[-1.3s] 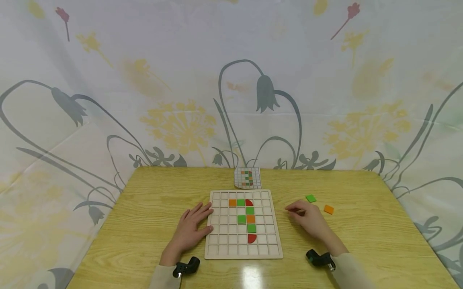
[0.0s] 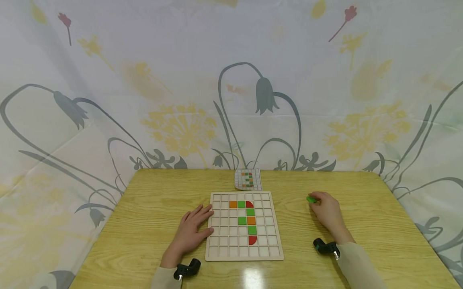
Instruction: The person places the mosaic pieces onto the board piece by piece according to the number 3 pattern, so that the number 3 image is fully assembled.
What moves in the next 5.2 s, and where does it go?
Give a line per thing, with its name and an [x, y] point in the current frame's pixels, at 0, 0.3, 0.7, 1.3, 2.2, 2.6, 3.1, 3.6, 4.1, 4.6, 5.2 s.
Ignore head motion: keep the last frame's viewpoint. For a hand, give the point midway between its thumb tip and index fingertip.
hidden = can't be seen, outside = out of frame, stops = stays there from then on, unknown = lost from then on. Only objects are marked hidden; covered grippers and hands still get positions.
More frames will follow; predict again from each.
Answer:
green square mosaic tile: [312, 200] [312, 200] [311, 200] [297, 207] [267, 227] [256, 237] [247, 242] [244, 242] [242, 242] stops
right hand: [311, 198] [310, 199] [309, 200] [295, 206] [267, 227] [257, 237] [247, 243] [245, 242] stops

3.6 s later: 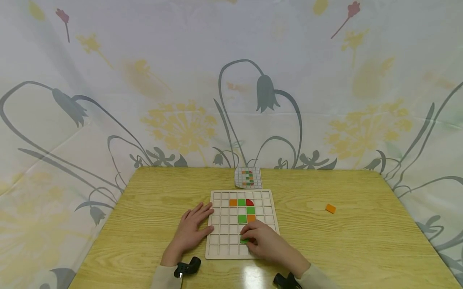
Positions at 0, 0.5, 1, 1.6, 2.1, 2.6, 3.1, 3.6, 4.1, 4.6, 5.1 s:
right hand: [246, 241] [244, 241] [244, 241] [244, 241] [244, 236] [253, 226] [279, 213] [306, 207] [324, 205] stops

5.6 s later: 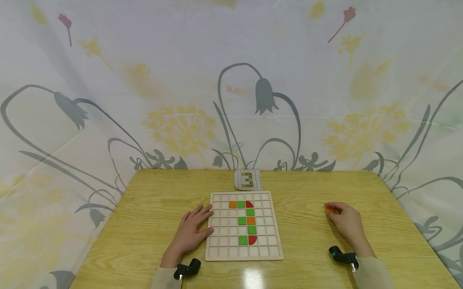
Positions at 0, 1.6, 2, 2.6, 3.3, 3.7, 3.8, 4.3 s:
orange square mosaic tile: [329, 210] [278, 222] [266, 228] [252, 236] [237, 242] stops
right hand: [327, 208] [276, 221] [263, 227] [250, 234] [234, 240] stops

